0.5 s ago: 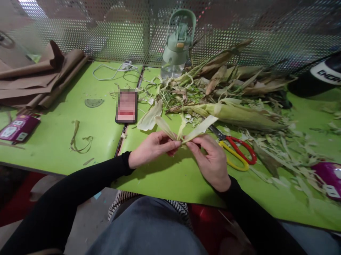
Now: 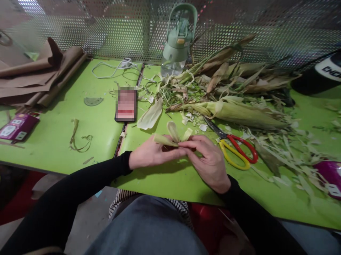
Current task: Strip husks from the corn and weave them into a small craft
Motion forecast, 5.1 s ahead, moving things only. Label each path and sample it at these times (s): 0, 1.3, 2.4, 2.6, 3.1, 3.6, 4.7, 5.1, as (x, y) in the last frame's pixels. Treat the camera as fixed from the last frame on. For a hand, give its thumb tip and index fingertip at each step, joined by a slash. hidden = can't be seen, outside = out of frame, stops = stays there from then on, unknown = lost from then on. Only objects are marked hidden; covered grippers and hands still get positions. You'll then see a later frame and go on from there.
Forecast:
woven corn husk craft: (176, 142) (177, 153) (181, 150) (181, 149) (183, 146) (183, 146) (184, 147) (187, 143)
left hand: (183, 150)/(179, 154) (179, 155)/(179, 158) (182, 156)/(179, 155) (181, 157)/(178, 153) (185, 155)/(180, 146) (186, 157)/(180, 151) (185, 151)/(177, 149) (186, 151)/(179, 142)
right hand: (182, 146)/(178, 145) (183, 153)/(182, 156) (185, 153)/(184, 155) (185, 152)/(185, 155) (190, 151)/(184, 153) (190, 153)/(187, 157) (187, 150)/(186, 148) (189, 146)/(191, 139)

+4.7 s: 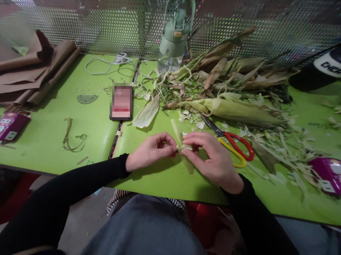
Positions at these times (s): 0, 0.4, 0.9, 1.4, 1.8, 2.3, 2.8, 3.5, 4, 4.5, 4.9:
woven corn husk craft: (181, 145) (183, 142) (188, 149) (179, 153) (182, 159) (174, 138) (171, 135) (174, 148) stops
left hand: (181, 149)/(173, 148) (182, 150)/(175, 141) (181, 157)/(178, 146) (187, 159)/(183, 153) (188, 155)/(180, 169) (182, 143)/(182, 140) (180, 138)/(179, 138) (181, 155)/(178, 154) (182, 155)/(171, 156) (177, 153)/(171, 157) (177, 157)/(171, 161)
right hand: (183, 148)/(182, 147) (186, 144)/(187, 137) (189, 139)/(189, 148) (181, 143)/(181, 142) (185, 140)/(188, 137) (173, 150)/(177, 157) (184, 146)/(187, 150) (181, 147)/(178, 141) (182, 143)/(183, 147) (187, 141)/(191, 149) (176, 149)/(178, 153)

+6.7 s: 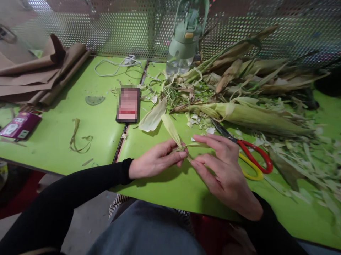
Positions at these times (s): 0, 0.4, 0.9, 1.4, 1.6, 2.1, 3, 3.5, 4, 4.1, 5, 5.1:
woven corn husk craft: (182, 147) (177, 131) (185, 143) (182, 139) (182, 144) (182, 156) (187, 161) (186, 148) (187, 149) (186, 149) (186, 158) (184, 158)
left hand: (192, 152)/(185, 156) (180, 135)/(183, 137) (188, 147)/(196, 153) (186, 143)/(193, 146) (191, 152)/(189, 149) (189, 164)/(179, 166) (196, 166)/(191, 172) (186, 153)/(197, 151) (186, 153)/(185, 155) (185, 153)/(185, 156) (193, 165)/(190, 167) (192, 166)/(188, 169)
right hand: (193, 160)/(194, 166) (189, 154)/(191, 152) (177, 160)/(186, 174) (189, 158)/(190, 154) (187, 154)/(187, 150) (191, 162)/(208, 182) (195, 149)/(191, 160) (217, 140)/(207, 138) (190, 155)/(193, 166) (191, 158)/(196, 173) (190, 153)/(187, 159) (191, 153)/(191, 163)

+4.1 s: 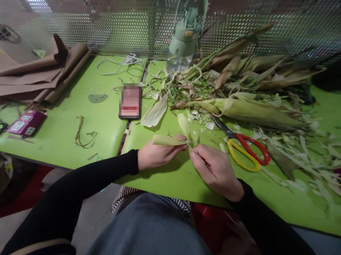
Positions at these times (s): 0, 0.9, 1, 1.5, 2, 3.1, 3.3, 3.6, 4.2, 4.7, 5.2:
woven corn husk craft: (188, 142) (188, 150) (186, 151) (185, 156) (193, 158) (187, 140) (186, 133) (184, 137) (187, 136) (186, 122) (190, 130)
left hand: (187, 146)/(187, 149) (195, 156)/(192, 159) (193, 158)/(190, 161) (194, 162)/(190, 175) (199, 161)/(192, 171) (191, 141)/(189, 137) (190, 136)/(190, 135) (193, 146)/(187, 142) (187, 143)/(191, 136) (189, 127)/(186, 130) (194, 133)/(186, 143)
right hand: (192, 151)/(198, 164) (192, 145)/(189, 152) (193, 145)/(192, 155) (186, 149)/(187, 148) (194, 143)/(198, 152) (183, 157)/(188, 170) (191, 151)/(190, 154) (193, 146)/(194, 156) (197, 141)/(199, 152) (188, 117)/(187, 125) (195, 120)/(196, 131)

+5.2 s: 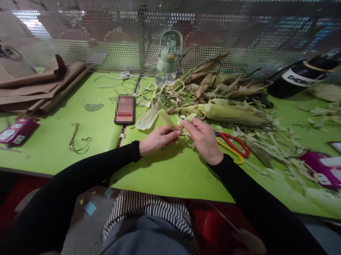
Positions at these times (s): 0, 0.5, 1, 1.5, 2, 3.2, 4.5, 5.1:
woven corn husk craft: (180, 129) (184, 138) (181, 129) (178, 127) (177, 128) (185, 142) (181, 130) (181, 126)
left hand: (183, 132)/(177, 141) (186, 142)/(186, 144) (183, 131)/(184, 136) (184, 132)/(179, 131) (185, 130)/(183, 136) (191, 139)/(191, 147) (183, 130)/(181, 125) (175, 124)/(176, 125)
right hand: (182, 120)/(184, 130) (188, 124)/(189, 135) (194, 123)/(197, 128) (181, 132)/(180, 137) (179, 139)/(178, 147) (184, 127)/(192, 144) (184, 133)/(193, 146) (192, 120)/(186, 128)

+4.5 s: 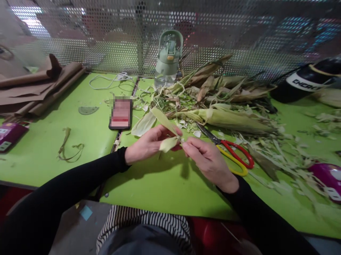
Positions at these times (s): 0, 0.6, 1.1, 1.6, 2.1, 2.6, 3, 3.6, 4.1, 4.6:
woven corn husk craft: (179, 139) (179, 134) (179, 133) (170, 131) (172, 137) (173, 136) (174, 135) (176, 138) stops
left hand: (182, 139)/(180, 133) (173, 132)/(174, 133) (181, 142)/(182, 130) (173, 133)/(174, 132) (174, 141)/(171, 139) (177, 139)/(171, 139) (175, 136)/(170, 138) (177, 145)/(171, 144) (178, 143)/(170, 144) (178, 147)/(171, 145)
right hand: (183, 142)/(193, 157) (192, 127)/(185, 135) (187, 131)/(186, 133) (171, 147)/(171, 151) (175, 144)/(175, 147) (179, 139)/(178, 137) (178, 145)/(173, 143) (179, 142)/(181, 142) (179, 143)/(181, 141) (177, 143)/(179, 142)

